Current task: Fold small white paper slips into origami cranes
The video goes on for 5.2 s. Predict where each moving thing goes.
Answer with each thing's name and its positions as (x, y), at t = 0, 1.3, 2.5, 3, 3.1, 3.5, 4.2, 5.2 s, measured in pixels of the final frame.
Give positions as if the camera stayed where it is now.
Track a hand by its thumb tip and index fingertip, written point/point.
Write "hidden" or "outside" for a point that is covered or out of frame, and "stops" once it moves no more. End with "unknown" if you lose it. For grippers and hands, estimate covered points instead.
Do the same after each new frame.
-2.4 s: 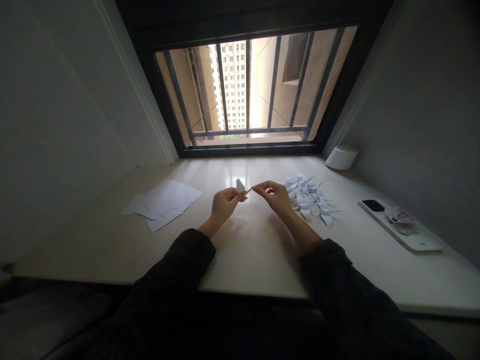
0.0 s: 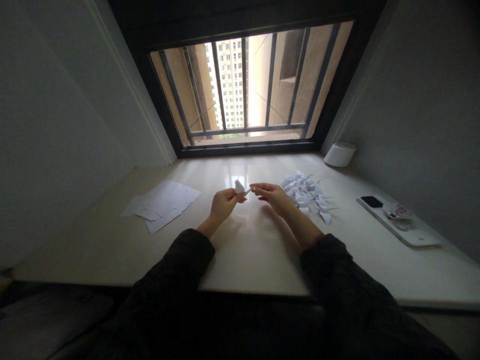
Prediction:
right hand: (253, 190)/(251, 187) (253, 189)/(253, 188) (253, 188)/(252, 190) (253, 188)/(253, 190) (257, 183)/(255, 184) (246, 194)/(246, 191) (246, 196)/(247, 197) (244, 198)/(245, 199)

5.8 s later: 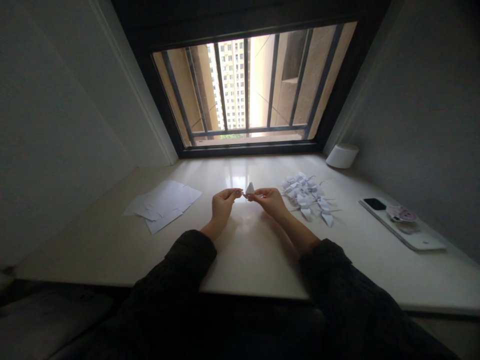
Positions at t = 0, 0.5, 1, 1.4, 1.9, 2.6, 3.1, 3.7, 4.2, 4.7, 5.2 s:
right hand: (247, 195)/(248, 198) (247, 192)/(249, 198) (246, 198)/(247, 200) (247, 197)/(250, 202) (246, 196)/(248, 199) (248, 191)/(246, 195) (253, 188)/(251, 188) (251, 191)/(252, 193) (250, 192)/(250, 194) (251, 190)/(253, 194) (248, 192)/(248, 197)

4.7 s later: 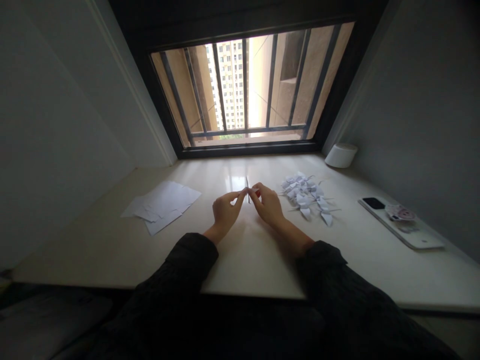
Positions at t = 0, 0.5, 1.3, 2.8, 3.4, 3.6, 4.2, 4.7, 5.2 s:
right hand: (250, 190)/(252, 194) (247, 193)/(247, 197) (254, 188)/(251, 196) (256, 183)/(254, 193) (250, 188)/(254, 200) (256, 183)/(251, 180) (251, 191)/(249, 185) stops

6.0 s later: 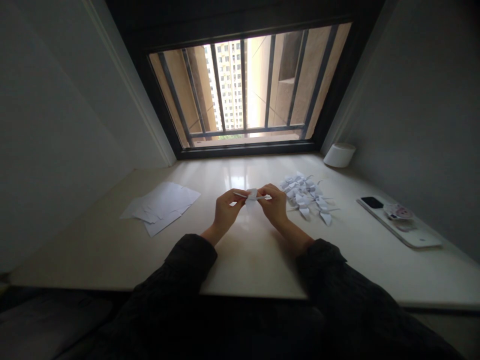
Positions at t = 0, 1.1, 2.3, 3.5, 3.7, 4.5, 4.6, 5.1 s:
white origami crane: (252, 195) (241, 189) (246, 192) stops
left hand: (249, 199)/(248, 195) (239, 192)/(237, 186) (242, 194)/(244, 190) stops
right hand: (255, 191)/(258, 201) (246, 194)/(245, 200) (243, 200)/(243, 201) (242, 201)/(250, 206) (242, 202)/(246, 204) (242, 204)/(241, 202) (242, 204)/(240, 202) (256, 191)/(257, 187)

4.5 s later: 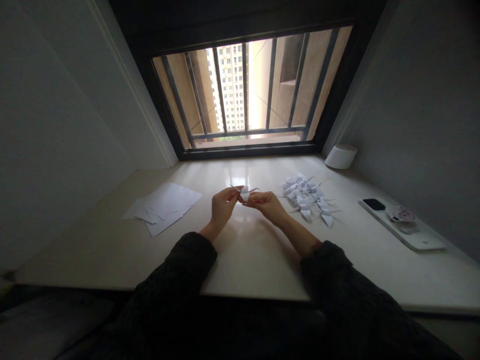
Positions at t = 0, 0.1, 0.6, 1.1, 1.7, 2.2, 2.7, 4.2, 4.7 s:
white origami crane: (245, 193) (244, 191) (245, 194) (246, 195) (263, 183) (288, 170) (287, 178) (284, 185) (284, 185)
left hand: (241, 194)/(242, 188) (240, 194)/(241, 187) (241, 195)/(243, 188) (242, 195)/(244, 192) (247, 198)/(240, 182) (249, 201)/(248, 193) (250, 202)/(250, 194) (208, 191)/(207, 186) (191, 202)/(177, 197)
right hand: (244, 205)/(242, 203) (243, 205)/(242, 203) (257, 192)/(258, 188) (257, 193)/(259, 193) (276, 180)/(277, 181) (298, 166)/(298, 167) (293, 174)/(293, 173) (243, 209)/(242, 209) (243, 209)/(241, 208)

